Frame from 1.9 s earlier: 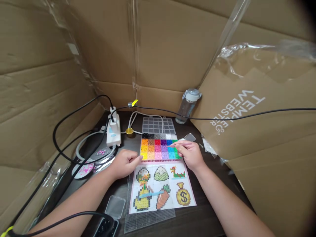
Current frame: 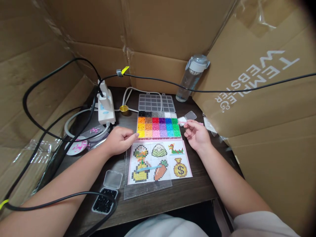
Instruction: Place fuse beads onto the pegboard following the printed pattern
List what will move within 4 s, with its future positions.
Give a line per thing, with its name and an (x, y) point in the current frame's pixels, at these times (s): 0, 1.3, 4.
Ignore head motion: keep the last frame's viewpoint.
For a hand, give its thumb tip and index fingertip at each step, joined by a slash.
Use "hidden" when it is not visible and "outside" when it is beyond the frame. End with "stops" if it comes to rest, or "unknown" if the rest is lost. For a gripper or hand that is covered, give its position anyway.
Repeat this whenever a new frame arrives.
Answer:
left hand: (137, 135)/(123, 141) (139, 135)/(124, 142) (129, 129)/(119, 136)

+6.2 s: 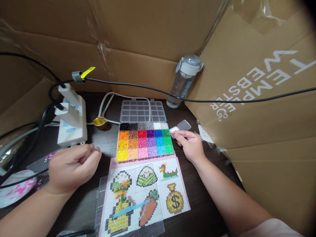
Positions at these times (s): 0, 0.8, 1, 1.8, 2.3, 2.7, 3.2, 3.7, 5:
pink tweezers: (179, 134) (183, 133) (182, 136) (147, 201) (146, 203) (145, 202) (182, 147) (182, 138) (179, 136)
right hand: (175, 134)/(172, 134) (179, 132)/(177, 132) (179, 135)/(178, 135) (136, 207)/(130, 210) (135, 209)/(129, 211) (136, 209)/(128, 210) (175, 148)/(173, 145) (178, 139)/(175, 137) (174, 134)/(173, 134)

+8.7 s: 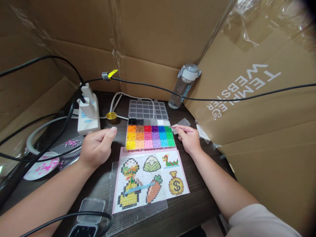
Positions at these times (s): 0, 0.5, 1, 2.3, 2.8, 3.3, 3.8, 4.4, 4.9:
pink tweezers: (180, 128) (179, 129) (180, 129) (181, 131) (179, 133) (159, 161) (154, 170) (153, 173) (153, 173)
right hand: (176, 128)/(174, 127) (174, 128)/(172, 127) (176, 127)/(173, 127) (178, 128)/(175, 128) (177, 131)/(175, 132) (149, 164)/(147, 165) (146, 175)/(144, 175) (144, 179)/(141, 179) (145, 180)/(140, 180)

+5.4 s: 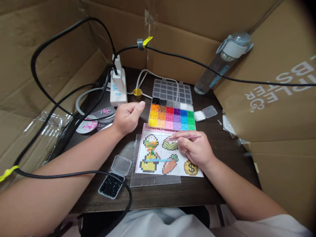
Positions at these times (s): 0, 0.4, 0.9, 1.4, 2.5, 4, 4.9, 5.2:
pink tweezers: (183, 137) (211, 120) (205, 118) (204, 118) (201, 120) (204, 114) (203, 114) (206, 115)
right hand: (176, 139)/(173, 137) (212, 111)/(207, 113) (202, 115)/(198, 116) (199, 116)/(196, 117) (198, 116)/(196, 117) (199, 111)/(196, 111) stops

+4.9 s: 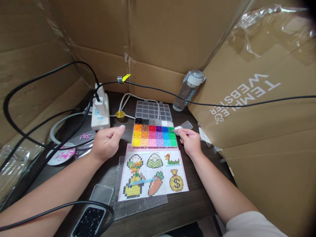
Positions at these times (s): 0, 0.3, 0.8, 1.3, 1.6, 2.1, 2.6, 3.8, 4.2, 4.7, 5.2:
pink tweezers: (182, 131) (185, 131) (186, 131) (184, 136) (172, 149) (169, 154) (181, 143) (174, 148) (160, 166) stops
right hand: (179, 130)/(176, 130) (179, 129)/(177, 131) (182, 128)/(180, 129) (181, 133)/(179, 134) (168, 149)/(166, 149) (163, 157)/(161, 157) (177, 142)/(175, 141) (170, 149)/(167, 149) (152, 171)/(150, 171) (150, 174)/(147, 173) (150, 173)/(147, 172)

